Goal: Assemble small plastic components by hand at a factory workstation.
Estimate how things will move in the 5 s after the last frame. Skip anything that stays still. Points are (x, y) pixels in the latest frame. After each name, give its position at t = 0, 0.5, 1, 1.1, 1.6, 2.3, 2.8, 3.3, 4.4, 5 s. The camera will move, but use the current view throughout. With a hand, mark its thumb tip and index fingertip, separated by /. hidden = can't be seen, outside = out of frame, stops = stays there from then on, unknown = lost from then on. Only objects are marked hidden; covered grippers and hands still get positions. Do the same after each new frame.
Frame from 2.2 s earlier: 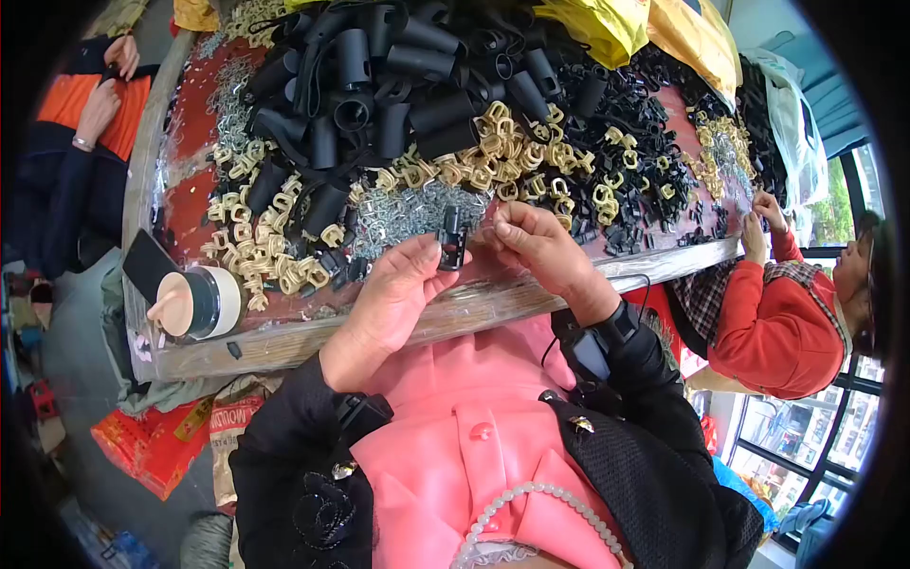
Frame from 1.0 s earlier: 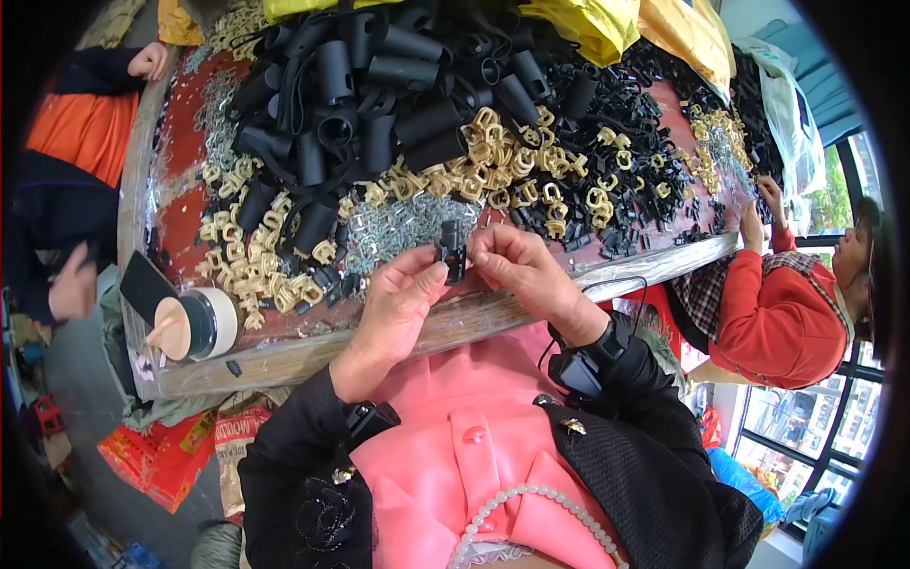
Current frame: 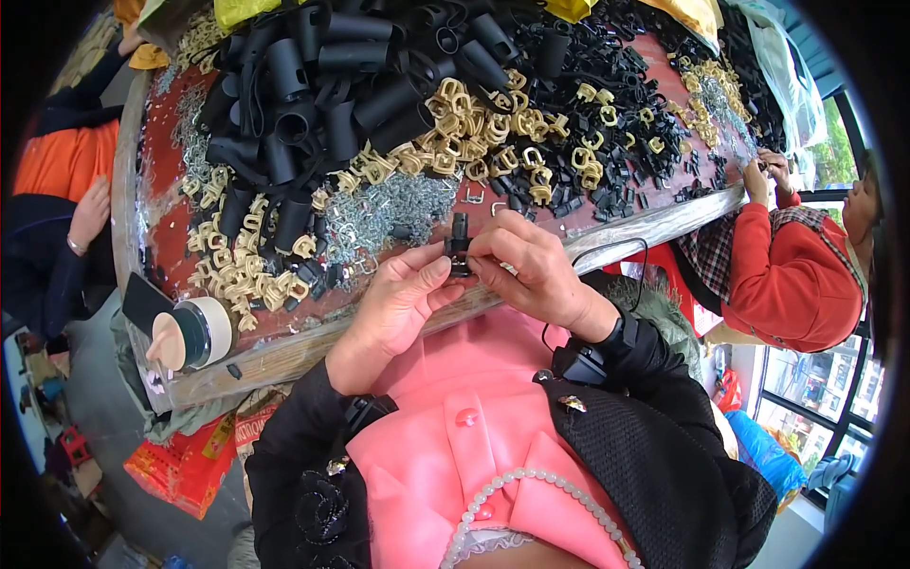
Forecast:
gold plastic latch piece: hidden hidden hidden hidden hidden (536, 192) (536, 192) (541, 190) (493, 217) (496, 218)
left hand: (440, 261)/(458, 244) (442, 264)/(458, 249) (453, 268)/(469, 259) (447, 267)/(463, 258) (446, 267)/(464, 256) (451, 269)/(467, 257) (452, 268)/(468, 256) (445, 270)/(458, 261) (436, 258)/(449, 252) (438, 255)/(450, 246)
right hand: (480, 264)/(478, 253) (488, 270)/(487, 261) (489, 298)/(483, 290) (491, 291)/(486, 288) (491, 271)/(491, 261) (490, 274)/(489, 266) (486, 277)/(485, 267) (544, 209)/(548, 179) (503, 224)/(503, 218) (506, 219)/(509, 213)

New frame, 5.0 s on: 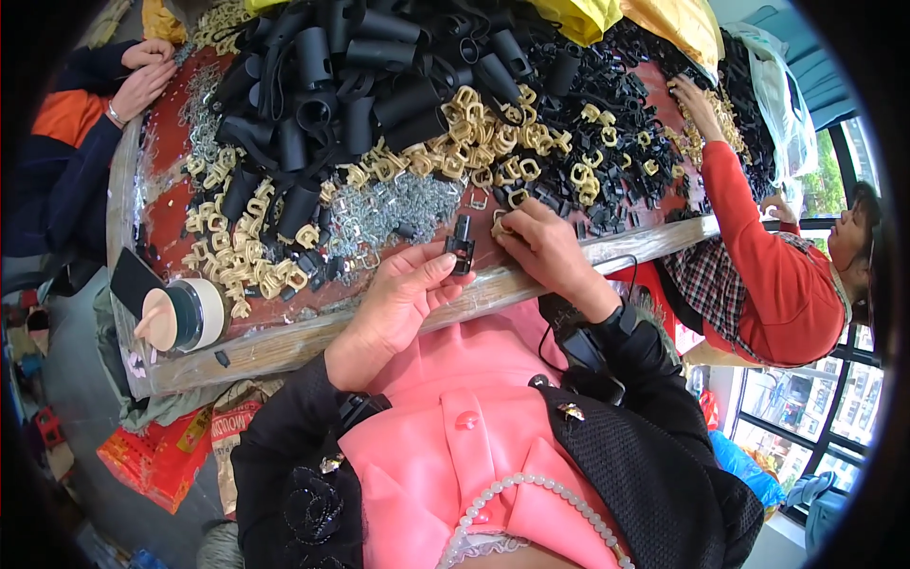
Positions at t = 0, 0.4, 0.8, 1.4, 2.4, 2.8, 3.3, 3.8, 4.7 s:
black plastic lock core: (459, 246) (460, 251) (460, 260) (452, 256) (449, 255) (455, 255) (470, 256) (453, 256) (425, 261)
gold plastic latch piece: (500, 226) (473, 265) (462, 278) (457, 265) (452, 264) (458, 267) (465, 265) (446, 267) (420, 279)
small black plastic insert: hidden hidden hidden hidden (527, 235) (505, 249) (472, 268) hidden hidden
black cylindrical handle with strap: (405, 104) (405, 104) (405, 104) (405, 104) (405, 104) (405, 104) (405, 104) (405, 104) (574, 168)
left hand: (442, 257)/(454, 250) (446, 267)/(458, 254) (448, 273)/(460, 265) (440, 261)/(454, 261) (438, 261)/(450, 257) (444, 265)/(453, 259) (451, 267)/(467, 260) (437, 265)/(456, 269) (414, 273)/(425, 259)
right hand: (508, 229)/(511, 224) (486, 257)/(486, 256) (482, 272)/(495, 257) (517, 236)/(531, 229) (528, 242)/(531, 225) (511, 257)/(511, 243) (476, 277)/(476, 252) (469, 215)/(463, 190) (592, 149)/(563, 137)

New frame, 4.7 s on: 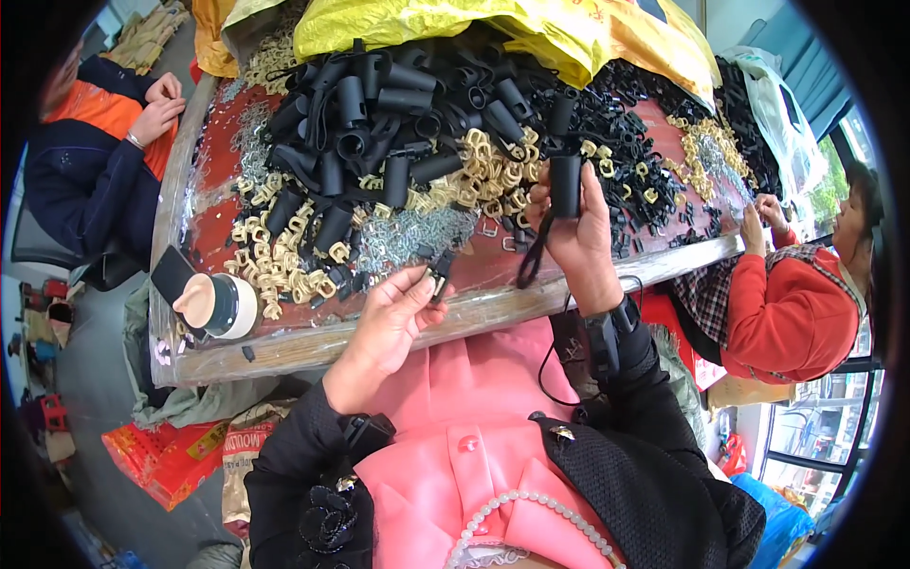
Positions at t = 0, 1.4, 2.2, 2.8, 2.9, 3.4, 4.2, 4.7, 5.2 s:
black plastic lock core: (439, 273) (475, 352) (467, 363) (458, 349) (455, 328) (476, 282) (533, 258) (484, 350) hidden
gold plastic latch piece: (432, 280) (470, 345) hidden hidden hidden hidden hidden hidden hidden
black cylindrical handle with strap: (564, 186) (519, 363) (500, 377) (499, 369) (499, 351) (506, 311) (554, 286) (517, 372) (511, 396)
left hand: (429, 281)/(440, 273) (473, 354)/(482, 336) (473, 363)/(477, 346) (474, 363)/(461, 299) (471, 345)/(453, 280) (484, 300)/(466, 245) (530, 269)/(526, 244) (474, 259)/(490, 246) (513, 302)/(546, 291)
right hand: (581, 170)/(555, 163) (499, 385)/(506, 342) (485, 387)/(487, 348) (474, 394)/(487, 318) (480, 386)/(492, 300) (499, 356)/(496, 258) (587, 287)/(534, 230) (534, 387)/(479, 308) (520, 392)/(481, 354)

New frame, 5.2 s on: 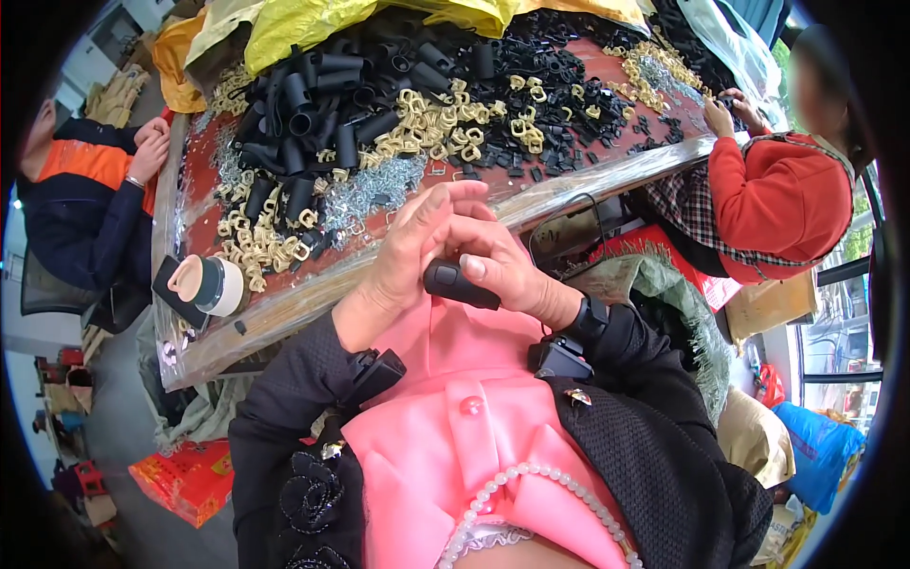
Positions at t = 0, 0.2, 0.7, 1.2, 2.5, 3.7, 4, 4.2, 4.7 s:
black cylindrical handle with strap: (461, 284) (458, 255) (456, 225) (586, 211) hidden hidden hidden hidden hidden
black plastic lock core: hidden hidden hidden hidden hidden (509, 83) (399, 223) (378, 224) (383, 220)
left hand: (432, 185)/(481, 190) (430, 161)/(476, 174) (435, 162)/(470, 175) (437, 199)/(451, 196) (438, 212)/(447, 204) (435, 200)/(448, 193) (406, 207)/(417, 204) (392, 216)/(396, 210) (403, 213)/(405, 207)
right hand: (462, 270)/(425, 253) (457, 235)/(426, 230) (454, 213)/(433, 213) (611, 173)/(575, 192) (572, 276)/(574, 264) (508, 100)/(509, 72) (442, 217)/(427, 196) (446, 186)/(437, 174) (440, 185)/(437, 179)

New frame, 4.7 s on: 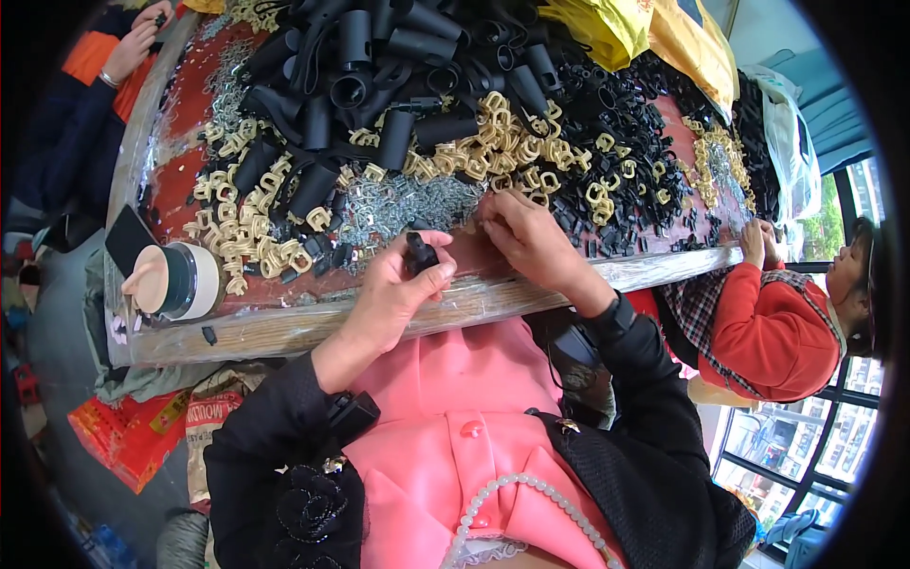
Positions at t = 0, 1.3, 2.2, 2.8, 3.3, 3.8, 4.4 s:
black plastic lock core: (419, 256) (453, 252) (497, 268) (481, 255) (474, 246) (478, 244) (492, 246)
silver U-shaped metal clip: (478, 216) (486, 261) hidden hidden hidden hidden hidden
silver U-shaped metal clip: (518, 225) (518, 225) hidden hidden (513, 229) (510, 237) (505, 250)
left hand: (450, 261)/(449, 245) (482, 263)/(479, 262) (485, 276)/(504, 275) (462, 257)/(479, 256) (456, 251)/(471, 248) (461, 252)/(470, 243) (473, 251)/(488, 244)
right hand: (490, 221)/(488, 212) (500, 256)/(494, 264) (502, 290)/(507, 284) (520, 233)/(519, 221) (523, 236)/(526, 222) (519, 237)/(522, 231) (499, 252)/(501, 249)

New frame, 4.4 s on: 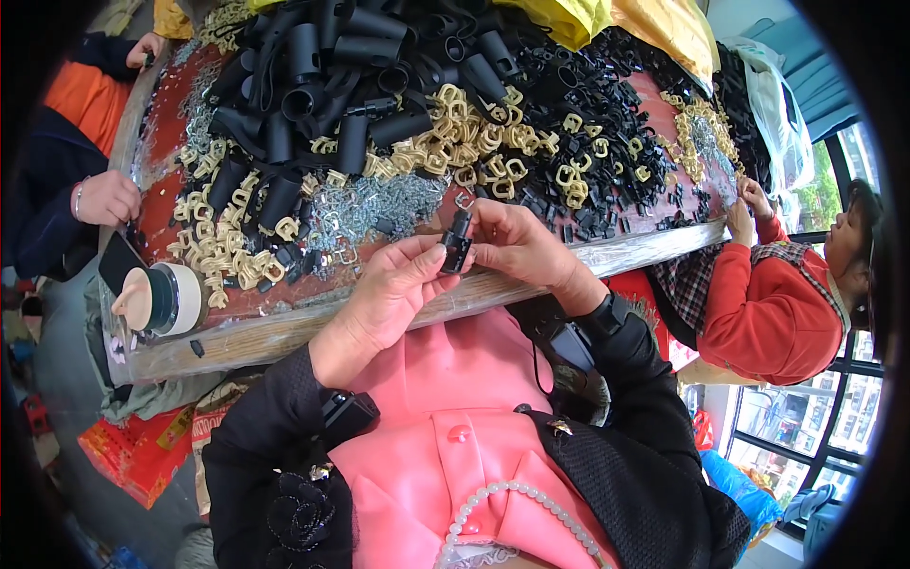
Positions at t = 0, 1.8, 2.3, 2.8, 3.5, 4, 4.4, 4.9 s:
black plastic lock core: (456, 242) (460, 251) (449, 244) (452, 238) (469, 212) (429, 212) (419, 244) (420, 236)
silver U-shaped metal clip: (469, 245) (466, 268) hidden hidden hidden hidden hidden hidden
small black plastic insert: hidden hidden hidden (515, 193) (485, 209) (481, 195) hidden hidden
left hand: (437, 248)/(453, 240) (448, 258)/(463, 254) (437, 253)/(451, 250) (440, 249)/(454, 246) (456, 223)/(468, 215) (420, 225)/(434, 222) (400, 240)/(409, 239) (410, 243)/(417, 240)
right hand: (466, 247)/(468, 244) (481, 270)/(483, 254) (508, 203)/(507, 190) (522, 194)/(530, 191) (487, 208)/(482, 224) (495, 213)/(494, 194) (455, 229)/(458, 212) (484, 201)/(488, 199)

